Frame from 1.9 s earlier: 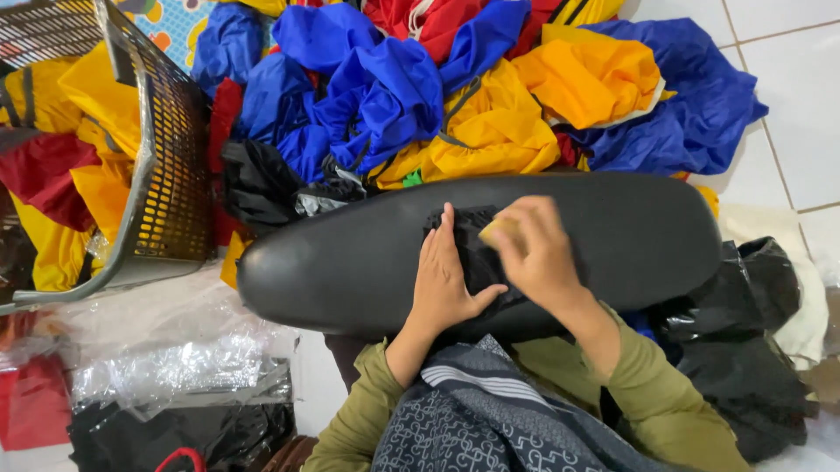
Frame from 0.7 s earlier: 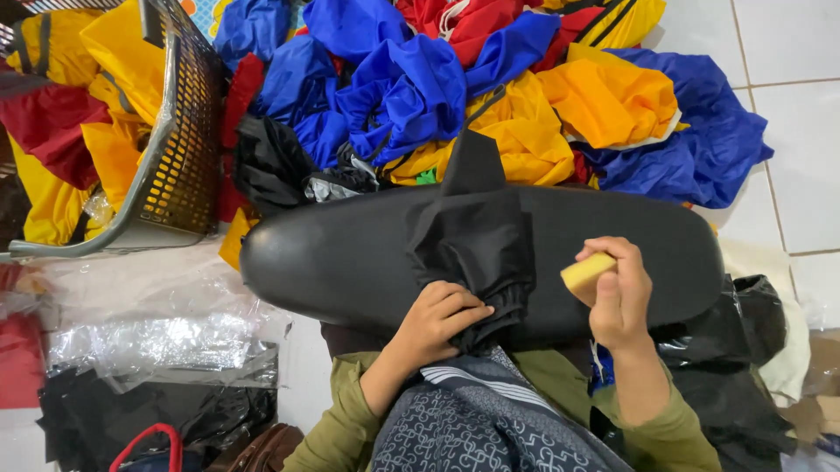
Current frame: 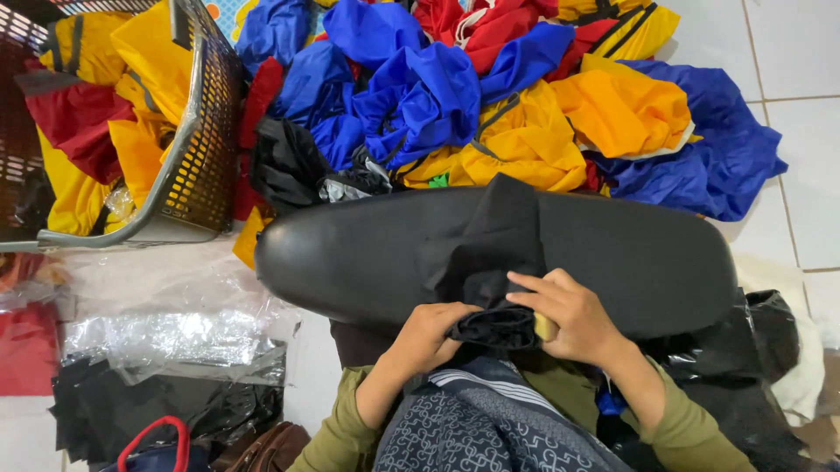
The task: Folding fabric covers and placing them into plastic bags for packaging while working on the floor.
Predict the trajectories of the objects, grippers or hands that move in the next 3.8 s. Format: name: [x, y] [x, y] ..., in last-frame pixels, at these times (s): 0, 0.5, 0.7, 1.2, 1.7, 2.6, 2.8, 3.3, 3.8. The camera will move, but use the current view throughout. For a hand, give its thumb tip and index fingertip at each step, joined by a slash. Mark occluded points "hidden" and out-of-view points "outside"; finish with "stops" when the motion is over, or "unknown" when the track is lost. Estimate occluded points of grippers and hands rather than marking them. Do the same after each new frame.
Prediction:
black fabric cover: [488, 269] [487, 270] [484, 268] [481, 283] [478, 258] [470, 260] [484, 251] [524, 298] [514, 273]
yellow sponge pad: [545, 324] [532, 296] [537, 294] [544, 283] [523, 233] [491, 240] [551, 227] [565, 242] [568, 273]
left hand: [465, 323]/[485, 310] [493, 325]/[490, 285] [473, 333]/[493, 283] [476, 277]/[485, 271] [491, 277]/[493, 236] [483, 303]/[468, 237] [472, 285]/[475, 237] [520, 283]/[517, 290] [510, 277]/[518, 272]
right hand: [532, 324]/[513, 298] [510, 290]/[526, 302] [506, 298]/[525, 271] [513, 299]/[510, 263] [498, 241]/[507, 217] [502, 236]/[503, 234] [557, 219]/[562, 217] [584, 252]/[582, 255] [585, 281]/[590, 279]

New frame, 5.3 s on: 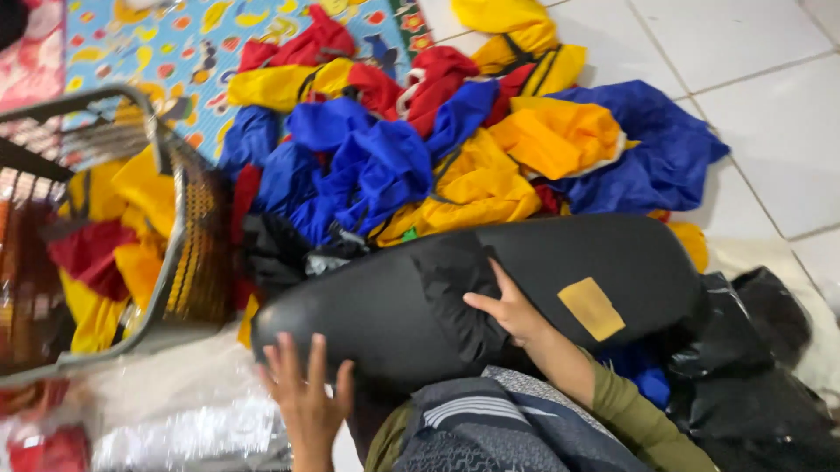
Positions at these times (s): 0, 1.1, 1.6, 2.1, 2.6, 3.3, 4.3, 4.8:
black fabric cover: [462, 299] [453, 303] [455, 305] [521, 287] [473, 320] [543, 288] [505, 332] [499, 362]
clear plastic bag: hidden [204, 424] [165, 424] [375, 292] [393, 302] [355, 171] [381, 284] [426, 285]
left hand: [347, 367]/[317, 343] [249, 386]/[247, 387] [167, 359]/[180, 361] [451, 353]/[452, 340] [404, 326]/[383, 307] [380, 248]/[369, 256] [452, 319]/[441, 311] [462, 320]/[467, 315]
right hand: [466, 295]/[475, 255] [454, 305]/[456, 261] [456, 306]/[458, 261] [514, 300]/[554, 253] [474, 324]/[488, 276] [539, 303]/[574, 251] [513, 339]/[524, 282] [488, 360]/[479, 307]

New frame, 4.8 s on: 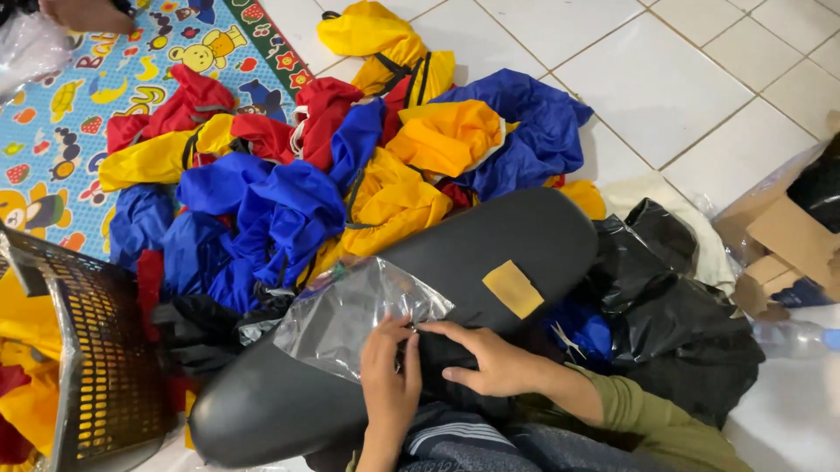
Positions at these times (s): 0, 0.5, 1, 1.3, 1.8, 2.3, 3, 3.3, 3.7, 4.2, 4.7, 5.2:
black fabric cover: [453, 367] [449, 363] [422, 344] [414, 339] [410, 336] [399, 328] [377, 329] [374, 330] [368, 331] [368, 338] [376, 335] [391, 333]
clear plastic bag: [361, 319] [364, 289] [363, 287] [367, 305] [385, 314] [384, 321] [380, 340] [379, 340] [376, 342] [378, 354] [388, 352] [397, 349]
left hand: [407, 339]/[410, 333] [406, 345]/[407, 333] [362, 340]/[374, 318] [385, 339]/[375, 332] [408, 348]/[388, 333] [396, 361]/[390, 341] [337, 410]/[322, 379] [381, 402]/[362, 374] [381, 423]/[367, 415] [362, 438]/[358, 432] [360, 445]/[362, 425] [360, 429]/[358, 412]
right hand: [442, 369]/[419, 322] [433, 344]/[421, 301] [432, 348]/[421, 295] [439, 382]/[428, 300] [456, 354]/[423, 338] [436, 375]/[412, 366] [475, 400]/[447, 407] [452, 373]/[411, 363] [465, 353]/[434, 360] [470, 370]/[448, 374] [482, 362]/[466, 366] [481, 374]/[465, 371]

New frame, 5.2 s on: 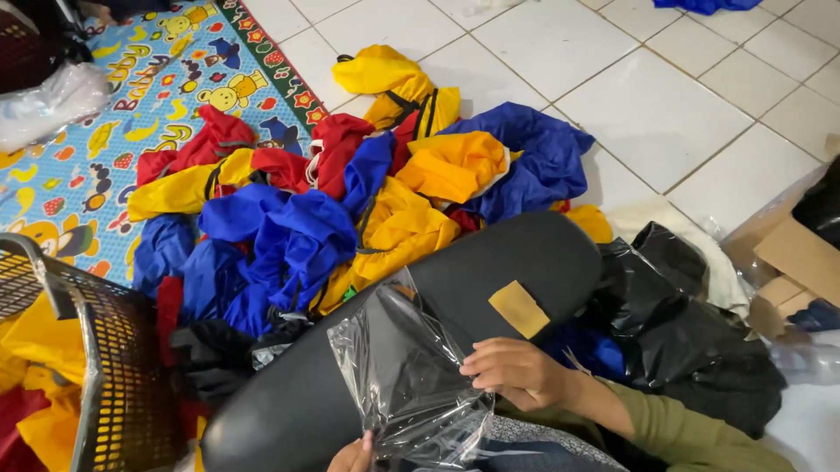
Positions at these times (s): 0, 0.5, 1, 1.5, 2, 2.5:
clear plastic bag: [407, 367] [406, 377] [404, 367] [408, 359] [411, 353] [401, 350]
right hand: [487, 386]/[472, 384] [498, 383]/[485, 381] [466, 346]/[459, 358] [464, 326]/[466, 326] [464, 322]/[464, 316] [402, 390]/[376, 346]

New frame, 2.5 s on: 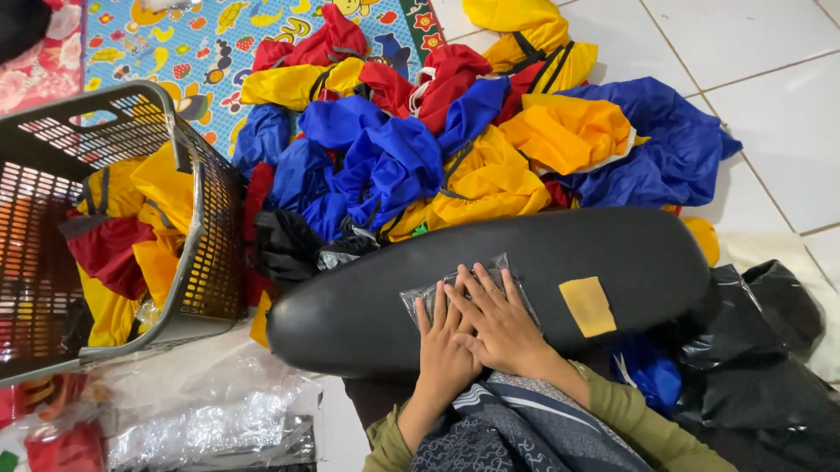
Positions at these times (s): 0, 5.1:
black fabric cover: [466, 299] [496, 277]
clear plastic bag: [466, 299] [496, 277]
left hand: [486, 328]/[478, 288] [370, 280]/[375, 245]
right hand: [454, 335]/[444, 287] [510, 250]/[520, 224]

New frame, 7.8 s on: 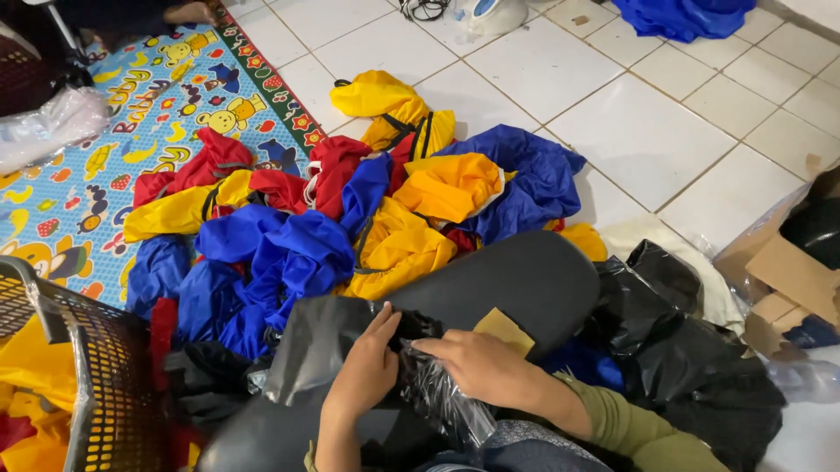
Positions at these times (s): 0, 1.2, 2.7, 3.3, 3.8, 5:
black fabric cover: [440, 380] [453, 395] [423, 386] [397, 376] [384, 418] [365, 424]
clear plastic bag: [444, 391] [462, 406] [430, 398] [399, 382] [392, 437] [377, 450]
black plastic mailer bag: [335, 344] [345, 356] [367, 359] [356, 348] [347, 384] [328, 391]
left hand: [388, 351]/[399, 313] [413, 382]/[425, 340] [396, 385]/[395, 385] [370, 400]/[372, 376] [404, 424]/[395, 411] [407, 440]/[396, 433]
right hand: [442, 360]/[412, 340] [455, 366]/[435, 338] [435, 355]/[434, 326] [438, 392]/[386, 376] [414, 426]/[378, 427] [389, 429]/[372, 433]

